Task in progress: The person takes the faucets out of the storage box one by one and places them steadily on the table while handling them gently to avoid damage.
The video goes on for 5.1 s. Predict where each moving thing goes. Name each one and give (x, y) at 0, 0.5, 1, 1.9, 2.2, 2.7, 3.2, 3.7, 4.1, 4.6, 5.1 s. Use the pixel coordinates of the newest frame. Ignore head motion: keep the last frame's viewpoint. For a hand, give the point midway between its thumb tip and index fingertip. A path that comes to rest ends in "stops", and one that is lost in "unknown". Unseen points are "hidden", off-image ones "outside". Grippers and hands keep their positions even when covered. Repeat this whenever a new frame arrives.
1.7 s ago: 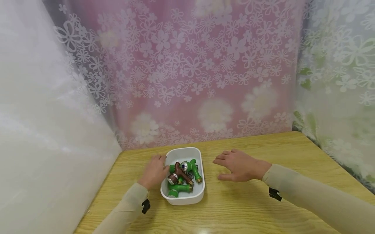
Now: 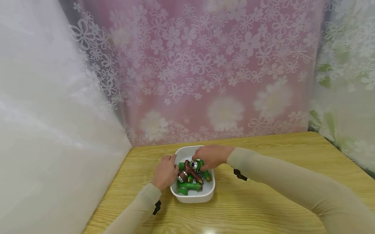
green faucet: (202, 165) (201, 166) (201, 167) (206, 158) (214, 158) (225, 162) (228, 164) (226, 167) stops
right hand: (201, 166) (200, 167) (199, 166) (202, 156) (210, 157) (220, 160) (223, 164) (221, 164) (220, 164) (226, 165) (223, 164)

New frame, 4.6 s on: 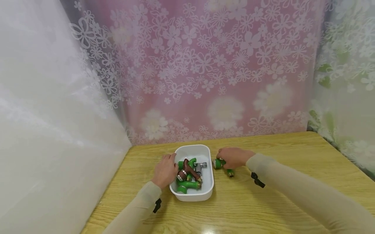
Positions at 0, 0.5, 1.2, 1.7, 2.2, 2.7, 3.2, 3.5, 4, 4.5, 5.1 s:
brown faucet: (188, 170) (188, 170) (188, 170) (188, 170) (188, 170) (189, 170) (189, 171) (188, 172) (189, 172) (193, 166) (207, 156)
right hand: (225, 164) (222, 164) (220, 162) (212, 161) (202, 163) (191, 169) (190, 170) (191, 173) (190, 173) (194, 166) (208, 158)

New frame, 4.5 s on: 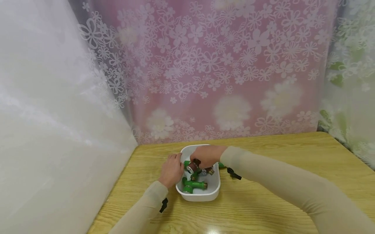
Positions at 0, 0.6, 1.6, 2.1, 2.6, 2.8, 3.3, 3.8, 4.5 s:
brown faucet: (199, 166) (213, 156) (241, 158) (248, 162) stops
right hand: (200, 166) (214, 158) (243, 161) (248, 163) stops

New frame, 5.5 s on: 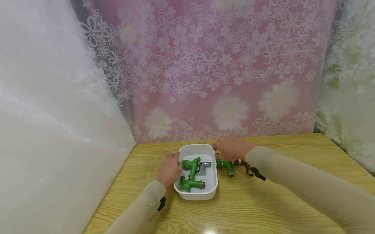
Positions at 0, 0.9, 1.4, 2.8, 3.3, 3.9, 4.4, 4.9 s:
green faucet: (193, 165) (193, 165) (192, 166) (192, 167) (194, 165) (200, 162) (205, 160) (217, 158)
right hand: (219, 155) (196, 157) (195, 161) (194, 165) (195, 164) (201, 160) (207, 159) (219, 157)

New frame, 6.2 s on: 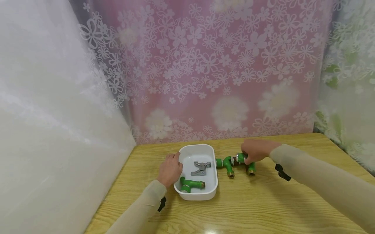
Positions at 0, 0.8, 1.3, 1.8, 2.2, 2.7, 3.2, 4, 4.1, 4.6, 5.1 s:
green faucet: (250, 161) (263, 162) (263, 163) (262, 163) (262, 162) (262, 162) (257, 157) stops
right hand: (251, 159) (264, 162) (263, 164) (261, 164) (261, 161) (260, 160) (246, 155) (213, 161) (209, 163) (198, 172) (193, 180)

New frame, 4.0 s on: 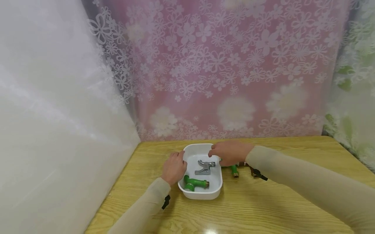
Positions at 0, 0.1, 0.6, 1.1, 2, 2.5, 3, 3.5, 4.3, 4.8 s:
green faucet: (194, 183) (194, 183) (194, 183) (194, 183) (194, 183) (196, 183) (198, 177) (203, 169) (230, 156) (244, 153)
right hand: (218, 161) (214, 163) (202, 171) (198, 179) (195, 186) (197, 185) (200, 179) (205, 171) (230, 158) (244, 153)

